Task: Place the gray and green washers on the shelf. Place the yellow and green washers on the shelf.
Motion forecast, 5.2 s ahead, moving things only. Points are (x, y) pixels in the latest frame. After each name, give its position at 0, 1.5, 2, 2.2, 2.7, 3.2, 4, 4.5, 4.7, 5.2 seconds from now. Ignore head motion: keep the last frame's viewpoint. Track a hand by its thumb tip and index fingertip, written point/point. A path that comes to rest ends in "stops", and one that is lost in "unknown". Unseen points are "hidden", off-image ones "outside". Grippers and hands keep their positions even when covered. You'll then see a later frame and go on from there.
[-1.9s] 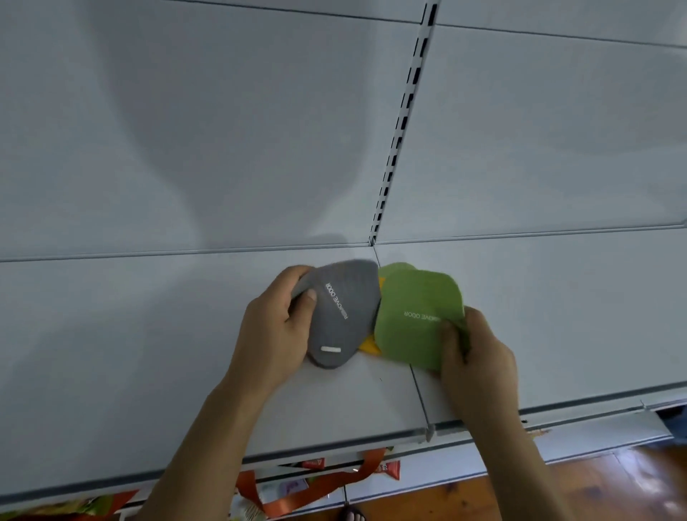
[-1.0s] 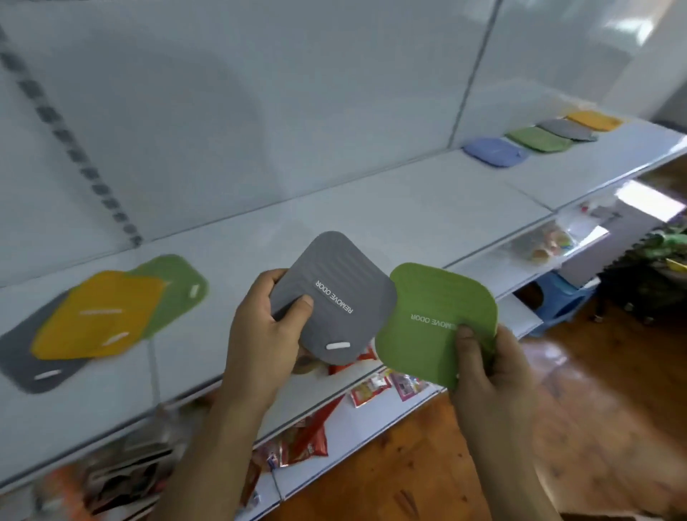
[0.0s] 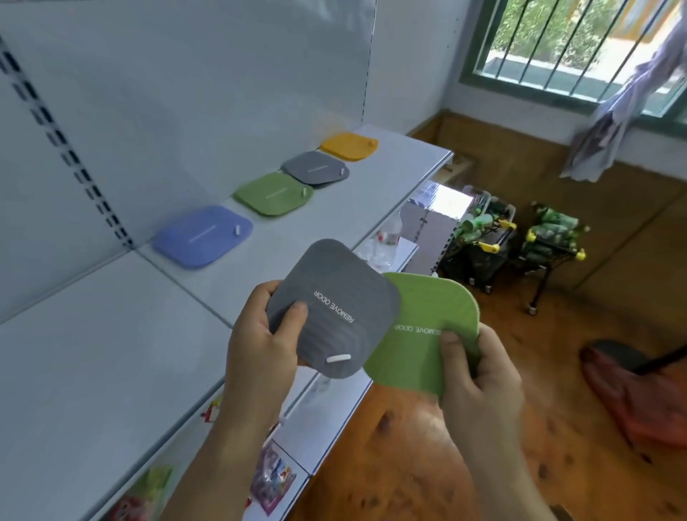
gray silicone washer: (334, 308) (256, 192) (317, 159) (324, 142) (316, 164) stops
green silicone washer: (423, 332) (282, 186) (274, 193) stops
left hand: (297, 306)/(300, 292) (233, 213)/(224, 204) (300, 176)/(293, 165) (307, 154)/(299, 146) (303, 183)/(286, 165) (354, 202)/(341, 202) (303, 497)/(271, 510) outside unknown
right hand: (451, 337)/(441, 336) (296, 205)/(289, 177) (369, 194)/(365, 197) (380, 186)/(374, 189) (383, 183)/(378, 187) (382, 191)/(373, 191) (333, 384)/(314, 384) outside outside unknown

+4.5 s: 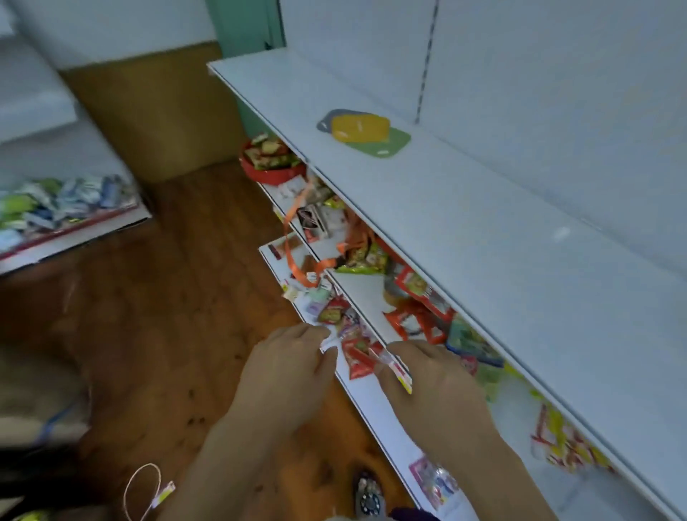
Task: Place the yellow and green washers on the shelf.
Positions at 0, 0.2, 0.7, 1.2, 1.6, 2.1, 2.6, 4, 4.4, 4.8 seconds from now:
yellow silicone washer: (360, 128) (360, 128) (360, 128) (360, 128) (363, 132) (352, 126) (343, 103) (427, 276) outside outside
green silicone washer: (385, 143) (385, 143) (385, 143) (385, 143) (385, 143) (385, 143) (383, 150) (403, 395) outside hidden
left hand: (334, 349)/(331, 331) (286, 290)/(284, 279) (248, 188)/(255, 188) (305, 122)/(312, 125) (351, 135)/(348, 129) (335, 144)/(339, 130) (336, 107)/(337, 110) (429, 275)/(438, 277) outside outside
right hand: (382, 366)/(387, 356) (332, 302)/(337, 287) (276, 198)/(291, 198) (347, 152)/(357, 151) (360, 140)/(389, 152) (372, 155)/(390, 155) (376, 153)/(402, 168) (400, 445)/(388, 426) outside unknown

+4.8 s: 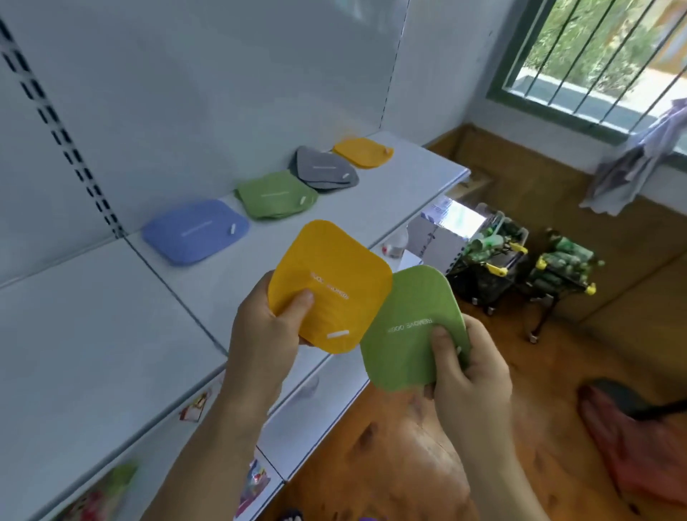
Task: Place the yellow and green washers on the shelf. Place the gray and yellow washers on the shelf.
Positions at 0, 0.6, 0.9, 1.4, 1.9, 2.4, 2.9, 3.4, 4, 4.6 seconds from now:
yellow silicone washer: (330, 287) (305, 212) (256, 216) (263, 195) (336, 165) (377, 137) (374, 149) stops
green silicone washer: (413, 328) (347, 201) (278, 173) (294, 187) (280, 195) stops
left hand: (303, 295)/(309, 277) (284, 229)/(283, 206) (236, 239)/(232, 221) (244, 215)/(246, 201) (320, 182)/(321, 167) (366, 146)/(362, 140) (365, 166)/(357, 167) (379, 230)/(366, 228) (290, 501)/(266, 500) unknown
right hand: (441, 334)/(428, 332) (368, 201)/(362, 199) (297, 173)/(293, 175) (296, 202)/(301, 192) (367, 210)/(361, 210) (420, 181)/(415, 184) (417, 188)/(413, 188) (405, 211)/(396, 209) (324, 414)/(309, 405) outside

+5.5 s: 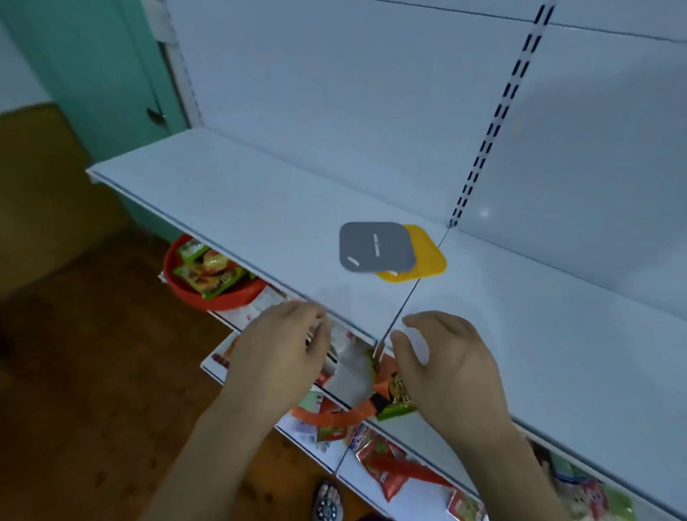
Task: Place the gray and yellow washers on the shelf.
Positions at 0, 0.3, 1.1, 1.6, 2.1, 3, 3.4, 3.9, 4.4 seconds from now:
gray silicone washer: (377, 246) (377, 246) (374, 240) (346, 216) (352, 223) (603, 398) outside hidden hidden
yellow silicone washer: (424, 256) (424, 256) (421, 261) (401, 250) (399, 252) outside hidden hidden hidden
left hand: (325, 324)/(325, 317) (335, 257)/(333, 246) (359, 237)/(348, 227) (333, 212)/(337, 190) (335, 226)/(344, 209) (565, 368)/(612, 350) outside outside outside
right hand: (403, 338)/(409, 330) (398, 279)/(407, 284) (423, 279)/(452, 259) (430, 263)/(431, 253) (417, 268)/(423, 257) outside unknown

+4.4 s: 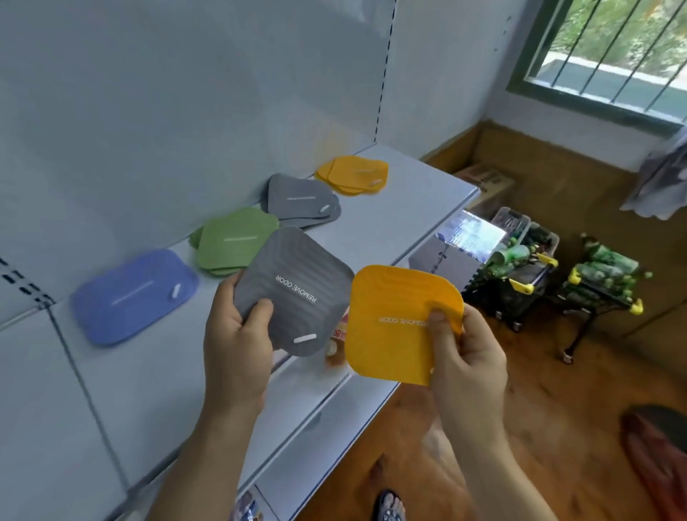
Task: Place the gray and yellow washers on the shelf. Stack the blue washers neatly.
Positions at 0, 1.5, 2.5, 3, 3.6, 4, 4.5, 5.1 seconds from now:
gray silicone washer: (294, 290) (304, 194) stops
yellow silicone washer: (404, 323) (375, 152) (351, 171) stops
blue silicone washer: (134, 294) (134, 294) (134, 294) (134, 294) (134, 294) (127, 289) (117, 299) (133, 325)
left hand: (263, 303)/(256, 268) (328, 215)/(310, 216) (323, 321)/(302, 320) (186, 393)/(170, 399) (130, 361)/(127, 370) (126, 351)/(131, 353) (109, 320)/(115, 315) (86, 321)/(76, 301)
right hand: (440, 315)/(425, 316) (383, 141)/(377, 129) (357, 271)/(351, 260) (247, 329)/(244, 323) (169, 307)/(178, 305) (171, 296)/(179, 305) (159, 326)/(129, 335) (169, 285)/(153, 287)

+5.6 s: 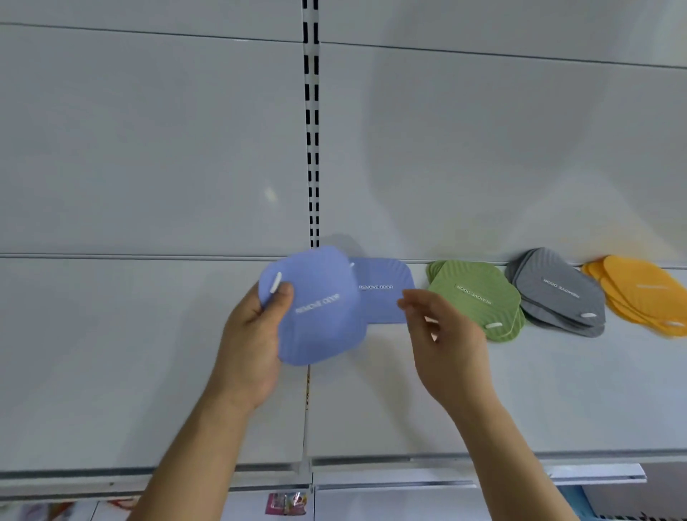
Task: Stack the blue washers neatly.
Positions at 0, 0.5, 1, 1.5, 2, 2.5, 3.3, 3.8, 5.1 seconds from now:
blue silicone washer: (316, 305) (285, 321) (302, 320) (286, 285) (323, 319) (280, 305) (282, 307) (306, 318) (375, 309)
blue silicone washer: (380, 288) (365, 283) (304, 270) (310, 313) (312, 308) (270, 304) (260, 309) (264, 331) (390, 323)
blue silicone washer: hidden hidden (376, 273) (376, 273) (376, 273) (369, 281) (343, 275) (325, 310) (381, 326)
left hand: (286, 288)/(299, 275) (255, 295)/(269, 278) (282, 286)/(303, 278) (306, 294)/(321, 285) (309, 286)/(327, 277) (256, 278)/(270, 265) (261, 279)/(274, 266) (280, 292)/(299, 278) (355, 309)/(367, 290)
right hand: (410, 315)/(401, 303) (360, 313)/(361, 313) (345, 325)/(329, 307) (358, 320)/(355, 291) (387, 301)/(376, 287) (350, 321)/(359, 317) (371, 285)/(369, 302) (325, 315)/(364, 257) (410, 315)/(415, 303)

